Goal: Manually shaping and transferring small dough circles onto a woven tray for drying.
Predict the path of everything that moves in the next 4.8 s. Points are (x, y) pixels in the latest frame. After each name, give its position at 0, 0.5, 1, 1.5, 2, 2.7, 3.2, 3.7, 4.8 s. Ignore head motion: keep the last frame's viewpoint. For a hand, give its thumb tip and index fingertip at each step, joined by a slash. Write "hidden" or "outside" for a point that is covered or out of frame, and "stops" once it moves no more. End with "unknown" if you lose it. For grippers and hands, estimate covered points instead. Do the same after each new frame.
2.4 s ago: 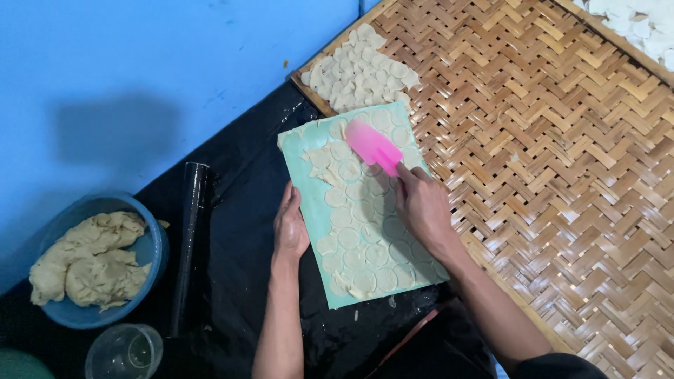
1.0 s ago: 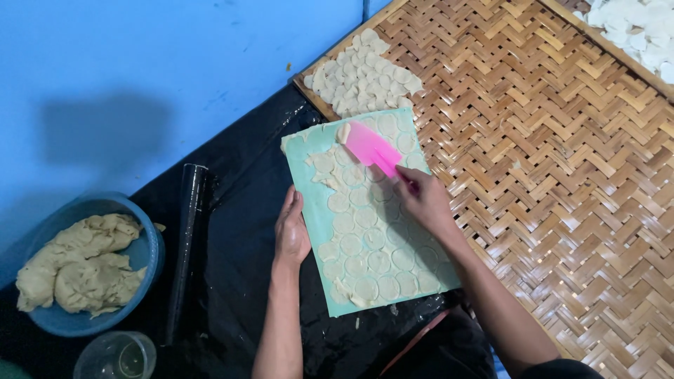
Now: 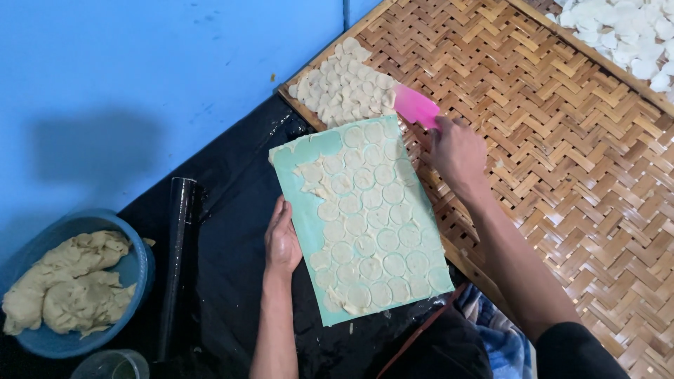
pink spatula: (416, 106) (402, 124) (395, 152) (397, 149) (397, 133) (388, 148) (403, 141) (429, 117) (413, 148)
small dough circle: (354, 137) (354, 137) (354, 137) (354, 137) (354, 137) (354, 137) (371, 124) (401, 103) (403, 106)
right hand: (434, 130)/(438, 122) (425, 159)/(429, 144) (417, 184)/(420, 168) (420, 182)/(420, 165) (421, 167)/(422, 152) (412, 177)/(413, 164) (427, 172)/(426, 164) (446, 142)/(447, 134) (430, 178)/(436, 167)

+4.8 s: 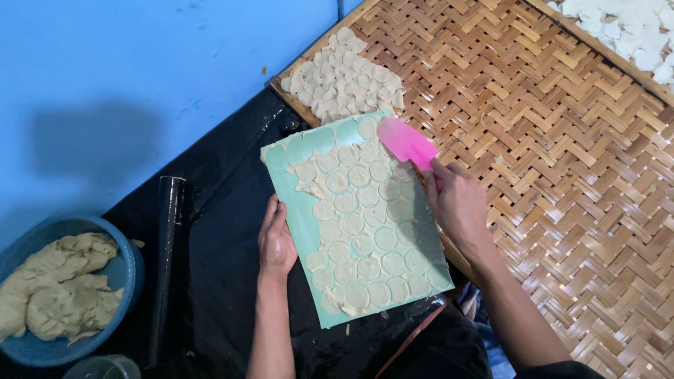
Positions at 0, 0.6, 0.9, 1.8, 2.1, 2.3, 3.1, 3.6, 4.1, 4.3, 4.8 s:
pink spatula: (409, 144) (401, 137) (395, 136) (434, 98) (434, 97) (431, 93) (427, 142) (420, 141) (429, 140) (427, 143) (410, 135)
small dough circle: (368, 127) (368, 128) (364, 123) (408, 83) stops
right hand: (426, 175)/(432, 163) (419, 163)/(424, 154) (418, 163)/(415, 158) (449, 128)/(453, 124) (448, 124)/(452, 117) (450, 120)/(453, 107) (446, 172)/(453, 164) (440, 166)/(444, 163) (449, 173)/(453, 167) (447, 171)/(451, 165) (432, 166)/(434, 161)

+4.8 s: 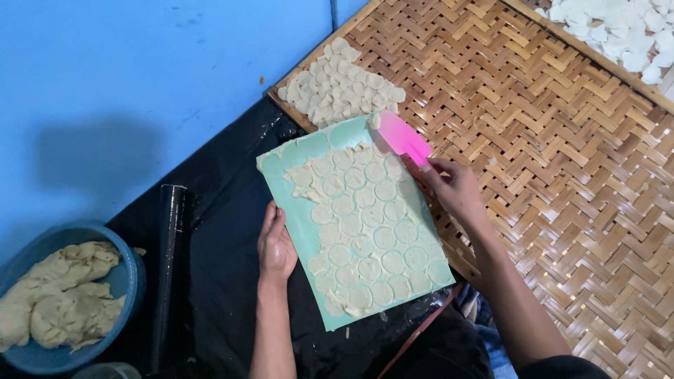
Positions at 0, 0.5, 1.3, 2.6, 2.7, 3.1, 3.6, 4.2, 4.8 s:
pink spatula: (403, 138) (431, 110) (431, 125) (410, 152) (414, 144) (437, 107) (439, 100) (425, 166) (431, 178)
small dough circle: (375, 121) (403, 93) (405, 102) stops
small dough circle: (382, 147) (382, 147) (382, 147) (378, 140) (382, 131) (411, 91) stops
right hand: (425, 168)/(428, 163) (447, 140)/(451, 136) (451, 162)/(457, 153) (437, 179)/(437, 171) (439, 173)/(438, 167) (454, 138)/(457, 130) (460, 130)/(462, 114) (446, 198)/(452, 186) (452, 205)/(457, 198)

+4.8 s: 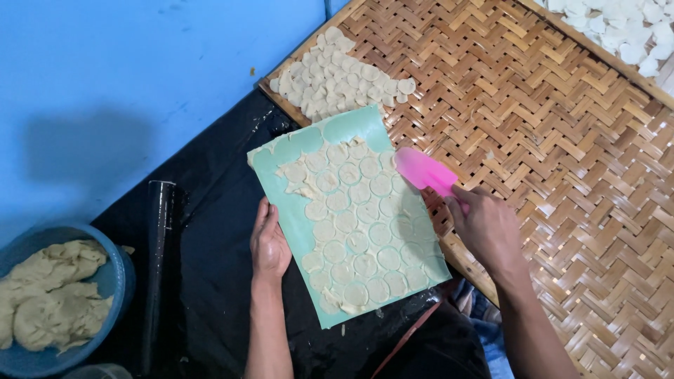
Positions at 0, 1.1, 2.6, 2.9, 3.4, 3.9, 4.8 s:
pink spatula: (428, 173) (433, 86) (390, 162) (381, 172) (380, 167) (372, 154) (400, 156)
mint green plastic board: (350, 216) (349, 216) (317, 207) stops
small dough circle: (389, 162) (404, 75) stops
left hand: (272, 205)/(279, 187) (273, 206)/(280, 188) (243, 198)/(253, 182) stops
right hand: (449, 200)/(453, 193) (450, 111)/(456, 103) (418, 192)/(420, 178) (405, 201)/(409, 187) (402, 192)/(403, 183) (406, 183)/(401, 167) (419, 187)/(425, 177)

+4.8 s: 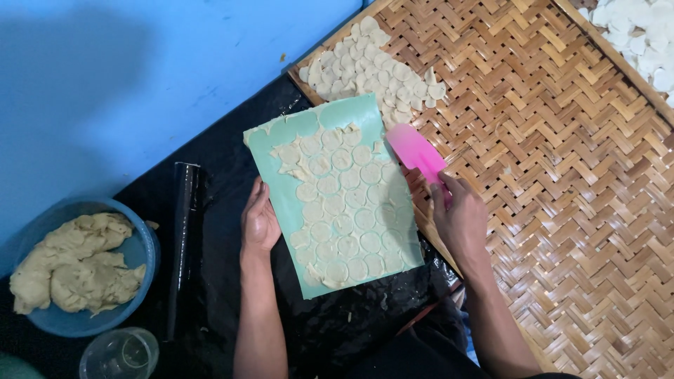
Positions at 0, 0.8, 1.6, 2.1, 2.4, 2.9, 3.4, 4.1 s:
pink spatula: (418, 154) (395, 163) (450, 87) (449, 78) (439, 92) (381, 145) (384, 135) (382, 142)
small dough circle: (361, 155) (363, 155) (422, 75) stops
right hand: (434, 185)/(440, 177) (420, 188)/(421, 174) (467, 115)/(473, 107) (474, 107)/(472, 93) (457, 129)/(460, 118) (408, 176)/(407, 162) (411, 165)/(410, 151) (408, 176)/(405, 160)

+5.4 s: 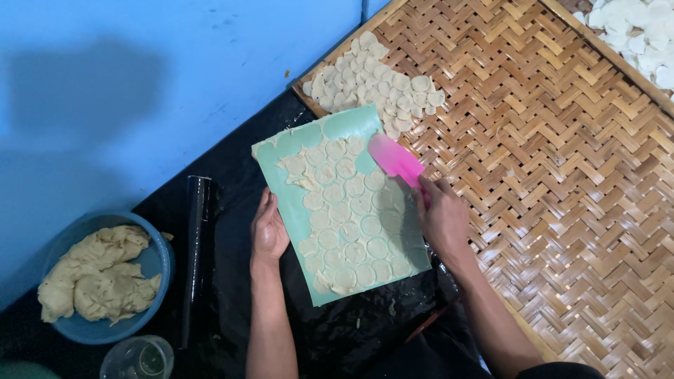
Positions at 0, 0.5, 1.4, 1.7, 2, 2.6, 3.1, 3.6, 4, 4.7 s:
pink spatula: (397, 160) (384, 157) (440, 84) (439, 79) (438, 69) (378, 158) (368, 161) (361, 162) (403, 121) (425, 72)
small dough circle: (355, 145) (357, 145) (411, 72) (409, 73) (409, 73) (409, 73) (409, 73) (409, 73) (409, 73) hidden
small dough circle: (336, 148) (336, 148) (336, 148) (336, 148) (336, 148) (336, 148) (334, 151) (331, 146) (378, 103) (400, 69)
right hand: (415, 190)/(421, 179) (410, 186)/(409, 175) (458, 111)/(465, 101) (455, 101)/(460, 93) (465, 95)/(455, 78) (407, 187)/(406, 173) (395, 184)/(397, 175) (386, 189)/(381, 186) (422, 152)/(425, 144) (450, 96)/(444, 83)

